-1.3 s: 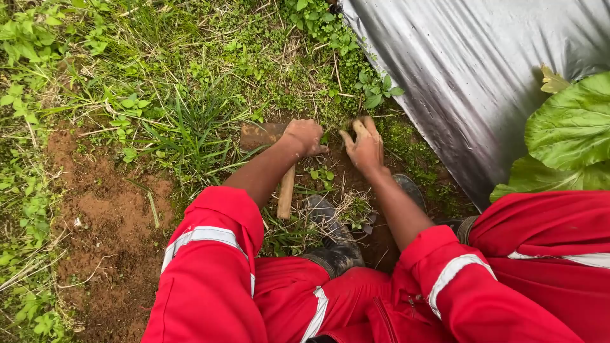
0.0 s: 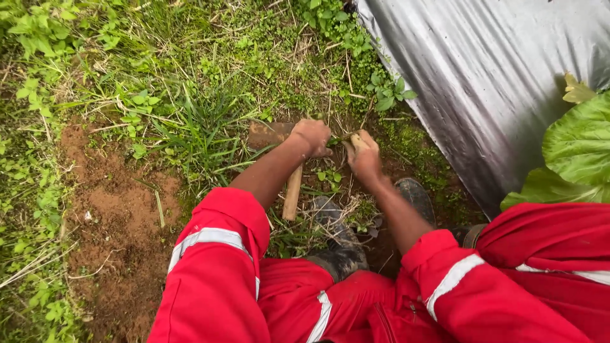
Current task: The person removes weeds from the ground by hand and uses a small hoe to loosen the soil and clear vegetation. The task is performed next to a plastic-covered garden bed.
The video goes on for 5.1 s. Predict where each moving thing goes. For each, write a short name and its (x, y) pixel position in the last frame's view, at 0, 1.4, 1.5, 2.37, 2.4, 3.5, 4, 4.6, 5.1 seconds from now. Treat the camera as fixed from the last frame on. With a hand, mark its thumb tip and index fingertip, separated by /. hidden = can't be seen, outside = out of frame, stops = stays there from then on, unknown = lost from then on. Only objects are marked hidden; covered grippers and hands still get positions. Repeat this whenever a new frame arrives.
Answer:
handful of green weeds: (335, 141) (321, 141) (318, 128) hidden hidden hidden hidden hidden hidden
left hand: (328, 151)/(315, 147) (345, 163)/(329, 154) (346, 141)/(321, 135) (348, 120)/(329, 125) (350, 122)/(332, 126) (350, 156)/(354, 133) (358, 175)/(348, 150) (345, 172)/(342, 154) (345, 171)/(343, 153)
right hand: (344, 142)/(350, 144) (332, 117)/(336, 107) (338, 119)/(327, 117) (345, 174)/(351, 170) (344, 173)/(351, 170) (353, 160)/(353, 166) (360, 144)/(354, 155) (378, 122)/(369, 124) (379, 110)/(373, 109)

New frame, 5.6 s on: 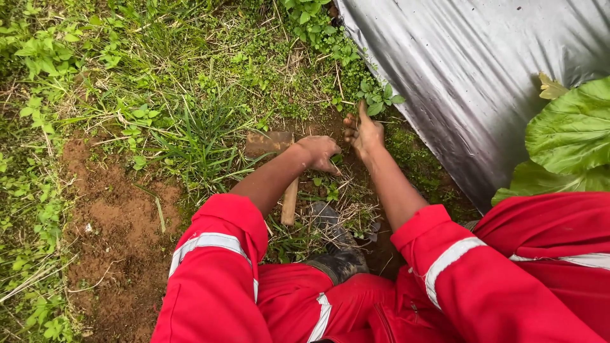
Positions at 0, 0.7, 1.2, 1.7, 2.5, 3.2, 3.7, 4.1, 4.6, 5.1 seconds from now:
right hand: (362, 101)/(349, 113) (360, 97)/(350, 105) (351, 109)/(352, 129) (349, 146)/(360, 155) (348, 140)/(362, 131) (347, 128)/(347, 125) (355, 115)/(356, 118) (357, 112)/(348, 107) (356, 125)/(354, 126) (352, 119)/(346, 118)

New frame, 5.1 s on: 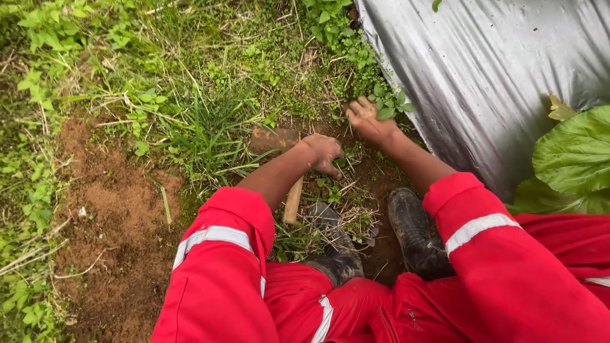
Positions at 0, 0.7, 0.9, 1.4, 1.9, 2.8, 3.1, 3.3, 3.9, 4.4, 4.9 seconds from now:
left hand: (340, 174)/(339, 160) (348, 165)/(338, 153) (343, 166)/(342, 148) stops
right hand: (359, 121)/(353, 121) (358, 167)/(355, 158) (367, 111)/(360, 123) (362, 119)/(358, 119) (363, 115)/(357, 116) (365, 94)/(361, 92) (362, 93)/(356, 94) (357, 87)/(353, 92) (373, 103)/(366, 104) (376, 110)/(370, 110) (357, 117)/(353, 124)

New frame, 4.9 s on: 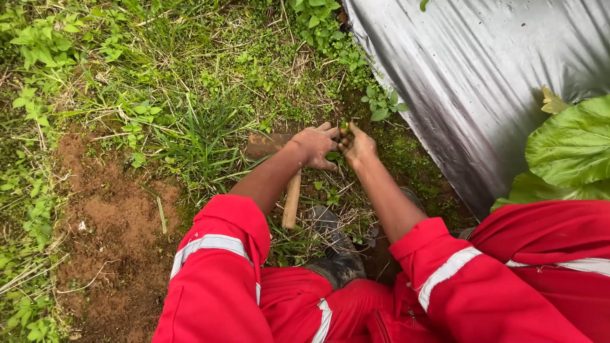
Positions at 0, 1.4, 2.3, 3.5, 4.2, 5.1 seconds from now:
broad-leaved weed: (384, 103) (376, 100) (371, 103) (369, 106) (369, 111) (333, 146)
left hand: (338, 172)/(335, 152) (340, 171)/(346, 143) (354, 120)/(349, 128) (349, 125)/(344, 132) (339, 120)/(337, 129) (332, 113)/(334, 118)
right hand: (353, 121)/(348, 128) (389, 107)/(376, 113) (384, 106)/(378, 112) (379, 102)/(372, 105) (379, 101)/(369, 104) (379, 89)/(357, 99)

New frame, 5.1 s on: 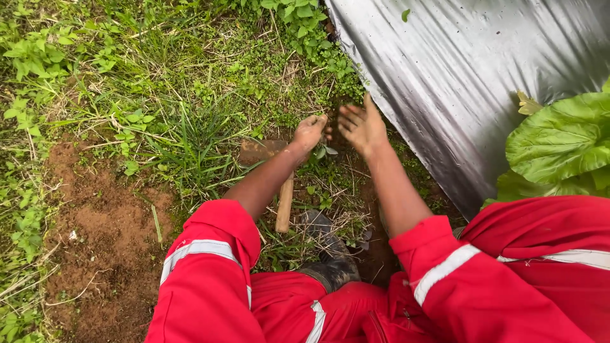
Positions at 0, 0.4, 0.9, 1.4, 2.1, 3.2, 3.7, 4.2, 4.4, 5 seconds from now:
left hand: (323, 118)/(325, 123) (332, 129)/(328, 127) (324, 117)/(312, 124) (325, 124)/(327, 129) (324, 114)/(310, 121) (335, 125)/(322, 132) (334, 148)/(328, 153) (345, 180)/(339, 156) (339, 179)/(334, 160) (336, 178)/(334, 158)
right hand: (366, 93)/(347, 103) (357, 108)/(348, 109) (362, 105)/(353, 108) (358, 113)/(341, 128) (354, 91)/(342, 95) (327, 133)/(324, 138) (332, 156)/(331, 162) (342, 90)/(333, 96) (341, 87)/(335, 89) (341, 83)/(336, 86)

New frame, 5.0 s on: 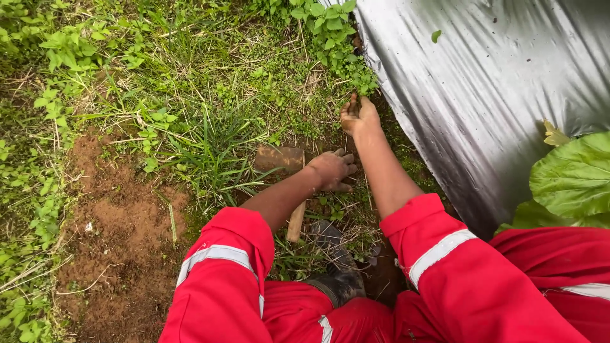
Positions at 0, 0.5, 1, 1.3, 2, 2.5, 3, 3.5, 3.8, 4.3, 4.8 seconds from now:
small-leaved weed clump: (362, 80) (362, 80) (362, 80) (356, 82) (348, 86) (346, 101) (361, 111) (371, 161) (373, 157) hidden hidden
left hand: (352, 192)/(350, 172) (349, 190)/(351, 170) (349, 191)/(351, 170) (349, 192)/(351, 170) (347, 189)/(349, 167) (348, 189)/(351, 169) (349, 189)/(351, 168) (353, 190)/(344, 179) (351, 162)/(343, 146) (333, 154)/(332, 139) (333, 151)/(333, 138)
right hand: (363, 97)/(358, 100) (371, 90)/(360, 92) (363, 108)/(359, 111) (367, 79)/(358, 89) (356, 73)/(350, 87) (356, 74)/(344, 96) (348, 108)/(353, 118) (366, 165)/(367, 171) (359, 169)/(383, 154) (352, 115)/(352, 114) (350, 97)/(342, 93)

